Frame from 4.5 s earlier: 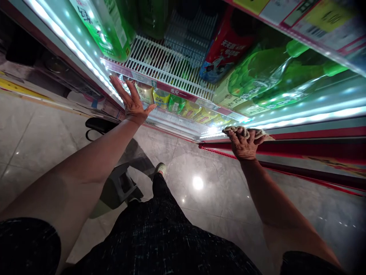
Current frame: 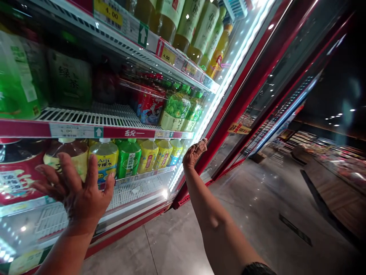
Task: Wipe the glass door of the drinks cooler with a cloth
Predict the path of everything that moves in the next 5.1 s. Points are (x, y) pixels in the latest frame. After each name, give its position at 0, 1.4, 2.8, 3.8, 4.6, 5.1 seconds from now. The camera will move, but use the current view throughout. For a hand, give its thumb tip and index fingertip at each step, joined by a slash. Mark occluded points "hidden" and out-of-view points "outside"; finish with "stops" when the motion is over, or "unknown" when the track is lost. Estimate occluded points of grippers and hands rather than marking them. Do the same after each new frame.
crumpled brown cloth: (198, 150) (177, 142) (147, 139) (101, 147) (54, 142) outside
right hand: (193, 145)/(202, 138) (160, 151)/(162, 139) (123, 152)/(120, 136) (77, 167)/(57, 153) (23, 170)/outside outside

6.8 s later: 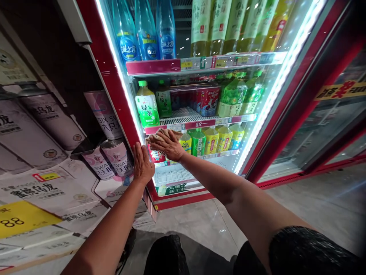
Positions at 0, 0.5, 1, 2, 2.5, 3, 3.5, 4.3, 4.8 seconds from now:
crumpled brown cloth: (164, 139) (180, 137) (202, 133) (230, 130) (239, 130) (247, 134) (261, 133) (266, 131) (259, 140)
left hand: (151, 161)/(145, 145) (162, 159)/(157, 143) (178, 157)/(172, 139) (182, 157)/(168, 140) (207, 146)/(204, 129) (209, 148)/(203, 128) (220, 147)/(227, 128) (220, 149)/(230, 128) (219, 150)/(231, 128)
right hand: (161, 151)/(149, 146) (174, 148)/(166, 142) (192, 144)/(186, 137) (217, 138)/(216, 128) (225, 137)/(226, 126) (234, 136)/(239, 125) (251, 130)/(261, 121) (259, 130)/(268, 124) (254, 138)/(261, 133)

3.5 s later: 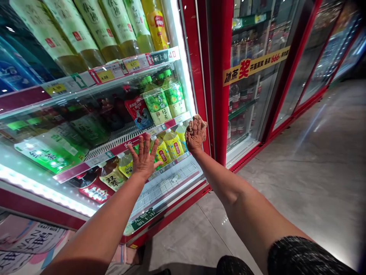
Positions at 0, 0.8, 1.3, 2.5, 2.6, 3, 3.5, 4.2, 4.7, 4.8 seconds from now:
crumpled brown cloth: (196, 130) (201, 126) (200, 136) (185, 151) (181, 146) (178, 152) (169, 156) (155, 162) (143, 170) (143, 174)
left hand: (160, 161)/(156, 139) (162, 162)/(158, 139) (162, 163)/(158, 139) (163, 167)/(163, 150) (162, 169)/(163, 152) (153, 176)/(160, 163) (146, 184)/(156, 171) (138, 191)/(136, 177) (125, 195)/(112, 185) (123, 198)/(109, 188)
right hand: (187, 130)/(192, 118) (194, 127)/(201, 118) (194, 136)/(201, 128) (177, 158)/(176, 147) (174, 155)/(173, 145) (171, 161)/(167, 153) (164, 167)/(158, 162) (153, 173)/(144, 170) (140, 181)/(129, 181) (141, 185)/(130, 187)

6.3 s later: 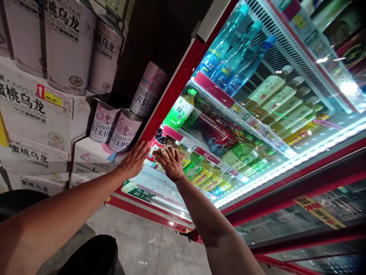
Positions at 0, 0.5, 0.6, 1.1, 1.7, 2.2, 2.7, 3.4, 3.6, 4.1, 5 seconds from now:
crumpled brown cloth: (169, 155) (161, 143) (161, 137) (153, 147) (157, 161) (163, 163) (175, 173) (190, 175) (190, 179) (194, 183) (208, 190)
left hand: (143, 160)/(152, 147) (134, 159)/(141, 149) (133, 159)/(140, 149) (133, 165)/(138, 147) (138, 166)/(145, 150) (144, 169)/(151, 154) (153, 171)/(153, 154) (159, 175)/(159, 158) (161, 174)/(158, 158) (164, 173)/(156, 158) (183, 189)/(192, 178)
right hand: (162, 162)/(155, 153) (152, 150)/(146, 140) (151, 146)/(146, 135) (147, 155)/(139, 145) (153, 166)/(145, 158) (158, 168)/(151, 161) (168, 174)/(165, 167) (182, 178)/(180, 172) (183, 181)/(182, 175) (185, 185)/(186, 179) (198, 190)/(203, 183)

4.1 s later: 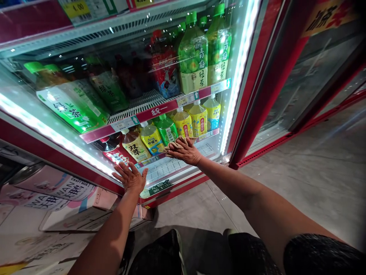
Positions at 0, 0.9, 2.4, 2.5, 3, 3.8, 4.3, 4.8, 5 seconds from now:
crumpled brown cloth: (181, 146) (200, 137) (236, 130) (236, 130) (233, 135) (224, 137) (215, 142) (205, 143) (192, 152)
left hand: (147, 167)/(129, 163) (176, 160)/(174, 144) (180, 159)/(173, 143) (180, 159)/(173, 143) (181, 160)/(181, 146) (181, 163)/(183, 150) (175, 167)/(181, 153) (173, 170)/(177, 157) (173, 171)/(176, 157)
right hand: (176, 155)/(167, 152) (192, 145)/(188, 138) (231, 128)/(240, 120) (231, 128)/(241, 120) (230, 132)/(238, 127) (220, 134)/(231, 127) (209, 140)/(219, 131) (199, 147)/(208, 136) (184, 158)/(186, 148)

